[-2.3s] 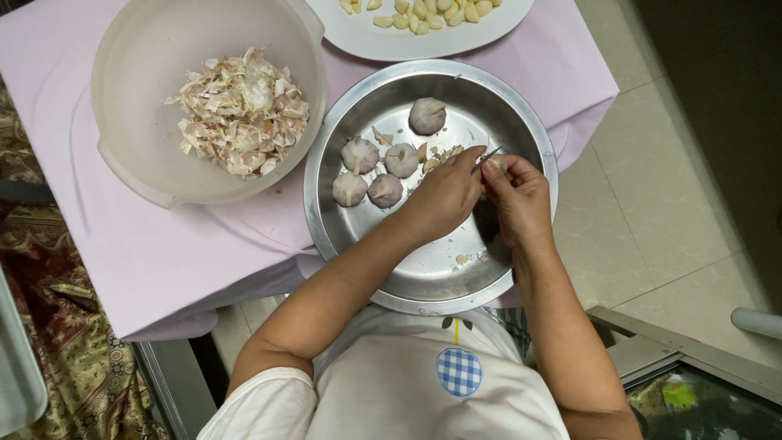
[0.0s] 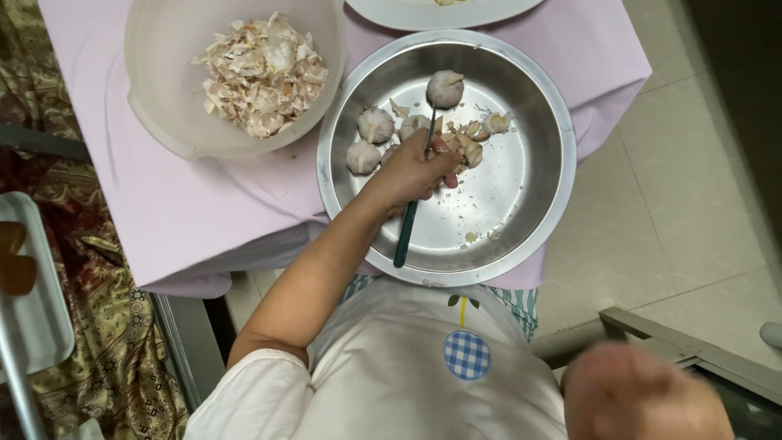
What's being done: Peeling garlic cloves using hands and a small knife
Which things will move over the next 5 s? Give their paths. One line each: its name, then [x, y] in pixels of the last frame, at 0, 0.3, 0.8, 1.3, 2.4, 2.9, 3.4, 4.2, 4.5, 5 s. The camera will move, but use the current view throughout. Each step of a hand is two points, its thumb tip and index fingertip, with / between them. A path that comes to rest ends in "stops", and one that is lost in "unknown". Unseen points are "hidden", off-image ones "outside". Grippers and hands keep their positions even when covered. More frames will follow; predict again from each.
small knife with green handle: [418, 183] [417, 182] [415, 176] [402, 226] [411, 156] [413, 150] [420, 145] [453, 163] [458, 171] [457, 175]
garlic clove: hidden hidden hidden hidden [469, 166] [471, 157] [454, 158] [495, 167] stops
left hand: [460, 155]/[445, 153] [453, 153]/[447, 154] [439, 147]/[443, 133] [420, 175]/[442, 167] [430, 151]/[439, 120] [433, 152]/[441, 127] [445, 164]/[444, 151] [454, 165]/[475, 126] [463, 177]/[482, 143] [464, 181]/[483, 150]
right hand: [722, 377]/[669, 369] [534, 165]/[541, 139] [470, 132]/[463, 121] [454, 138]/[458, 128] [479, 149]/[475, 135] [474, 149]/[474, 132] [471, 154]/[474, 138] [501, 168]/[499, 154] [503, 173]/[501, 158] [495, 170]/[490, 147]

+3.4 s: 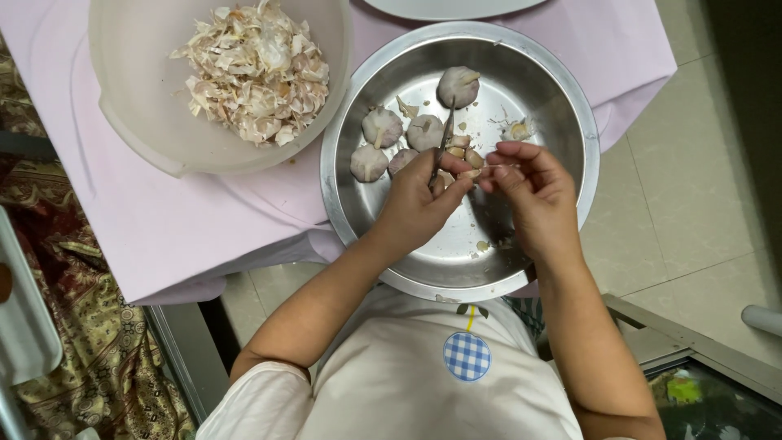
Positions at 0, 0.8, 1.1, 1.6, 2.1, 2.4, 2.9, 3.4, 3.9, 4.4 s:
small knife with green handle: [439, 161] [492, 204] [495, 211] [492, 212] [495, 213] [490, 211] [488, 212] [485, 213] [487, 211] [486, 197]
garlic clove: [474, 174] [517, 182] [522, 185] [519, 187] [519, 189] [517, 188] [516, 191] [515, 190] [511, 189] [509, 184]
left hand: [465, 183]/[464, 168] [493, 207]/[518, 163] [501, 218]/[524, 180] [500, 218]/[522, 186] [499, 218]/[520, 191] [494, 215]/[513, 191] [493, 218]/[511, 191] [494, 218]/[515, 189] [492, 215]/[510, 190] [485, 202]/[498, 183]
right hand: [495, 171]/[497, 152] [525, 185]/[522, 168] [527, 191]/[523, 171] [522, 190]/[513, 162] [521, 193]/[510, 166] [516, 196]/[505, 167] [517, 197]/[506, 168] [514, 195]/[503, 167] [510, 197]/[499, 167] [520, 189]/[540, 180]

